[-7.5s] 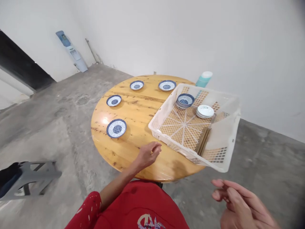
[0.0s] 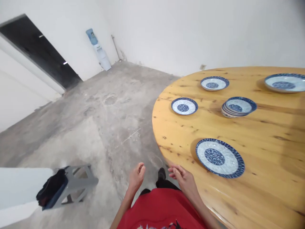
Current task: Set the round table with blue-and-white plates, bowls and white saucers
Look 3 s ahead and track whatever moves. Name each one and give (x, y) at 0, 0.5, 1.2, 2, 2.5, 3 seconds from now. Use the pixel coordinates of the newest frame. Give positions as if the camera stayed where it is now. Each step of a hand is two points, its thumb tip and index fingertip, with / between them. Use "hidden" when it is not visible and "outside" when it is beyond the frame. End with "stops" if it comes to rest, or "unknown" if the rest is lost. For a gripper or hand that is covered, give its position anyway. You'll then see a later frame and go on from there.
left hand: (144, 166)/(146, 165) (145, 136)/(147, 138) (158, 114)/(160, 116) (215, 90)/(212, 94) (238, 94)/(231, 97) (238, 94)/(234, 96)
right hand: (173, 167)/(171, 167) (169, 141)/(168, 143) (173, 137)/(174, 141) (244, 115)/(241, 116) unknown

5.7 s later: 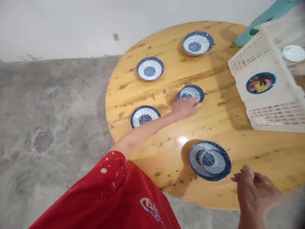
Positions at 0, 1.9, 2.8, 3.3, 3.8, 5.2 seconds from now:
blue-and-white bowl: (192, 95) (150, 119) (150, 122) (150, 121) (147, 120) (147, 120)
left hand: (199, 105)/(196, 109) (140, 116)/(139, 119) (142, 114)/(143, 114) unknown

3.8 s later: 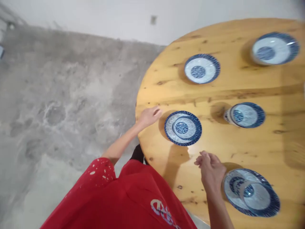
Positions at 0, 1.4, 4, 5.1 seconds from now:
left hand: (160, 111)/(158, 116) (129, 144)/(130, 145) (205, 67)/(199, 72) (257, 98)/(247, 101)
right hand: (202, 152)/(199, 155) (180, 185)/(178, 180) unknown

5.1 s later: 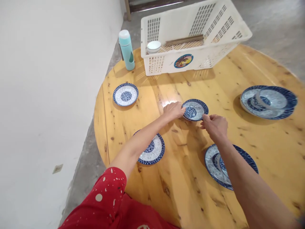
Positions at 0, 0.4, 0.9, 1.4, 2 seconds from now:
blue-and-white bowl: (194, 110) (195, 110) (199, 113) (155, 146) (151, 145)
left hand: (183, 108)/(181, 110) (183, 107)/(181, 107) (178, 102)/(174, 110) (147, 137)/(147, 139) (144, 139)/(144, 141)

